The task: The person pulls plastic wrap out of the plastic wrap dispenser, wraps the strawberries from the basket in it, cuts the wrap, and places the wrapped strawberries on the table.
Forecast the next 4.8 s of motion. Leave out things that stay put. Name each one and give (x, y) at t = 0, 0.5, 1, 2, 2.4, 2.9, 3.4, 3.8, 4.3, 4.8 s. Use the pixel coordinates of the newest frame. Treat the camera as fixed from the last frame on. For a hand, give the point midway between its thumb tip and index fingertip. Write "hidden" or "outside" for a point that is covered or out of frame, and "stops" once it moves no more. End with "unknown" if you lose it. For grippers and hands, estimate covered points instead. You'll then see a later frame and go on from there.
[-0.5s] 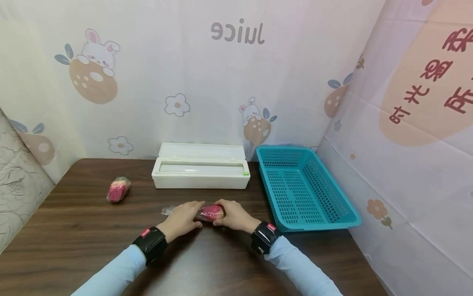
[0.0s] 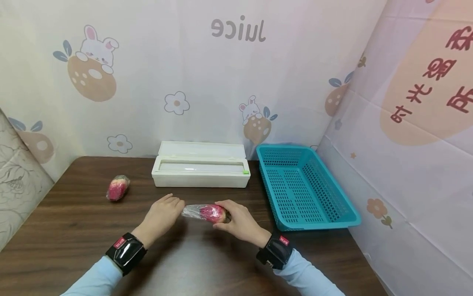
strawberry in clear plastic wrap: (213, 214) (213, 210) (206, 210) (199, 217) (198, 218) (209, 231) (212, 233) (212, 238) (213, 245) (211, 243)
left hand: (185, 208) (191, 197) (204, 194) (204, 202) (205, 204) (212, 222) (221, 229) (220, 231) (223, 239) (221, 239)
right hand: (220, 216) (219, 212) (209, 212) (207, 218) (207, 219) (216, 228) (229, 197) (224, 207) (219, 202) (220, 210)

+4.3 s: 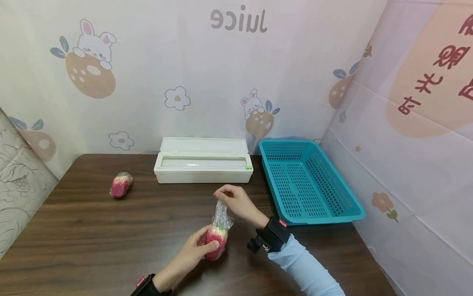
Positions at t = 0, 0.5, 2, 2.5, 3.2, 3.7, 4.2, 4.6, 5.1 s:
strawberry in clear plastic wrap: (216, 241) (214, 240) (212, 218) (205, 215) (205, 213) (206, 215) (206, 215) (203, 217) (195, 217)
left hand: (226, 235) (224, 235) (220, 215) (210, 210) (206, 207) (207, 209) (208, 213) (208, 221) (201, 216)
right hand: (221, 199) (223, 207) (219, 200) (218, 207) (218, 207) (219, 209) (218, 210) (215, 211) (208, 213)

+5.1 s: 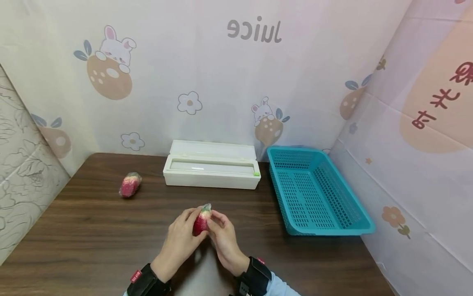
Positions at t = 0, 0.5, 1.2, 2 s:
strawberry in clear plastic wrap: (202, 220) (153, 187) (153, 182) hidden
left hand: (209, 220) (159, 190) (158, 184) unknown
right hand: (215, 217) (223, 225) (224, 229) unknown

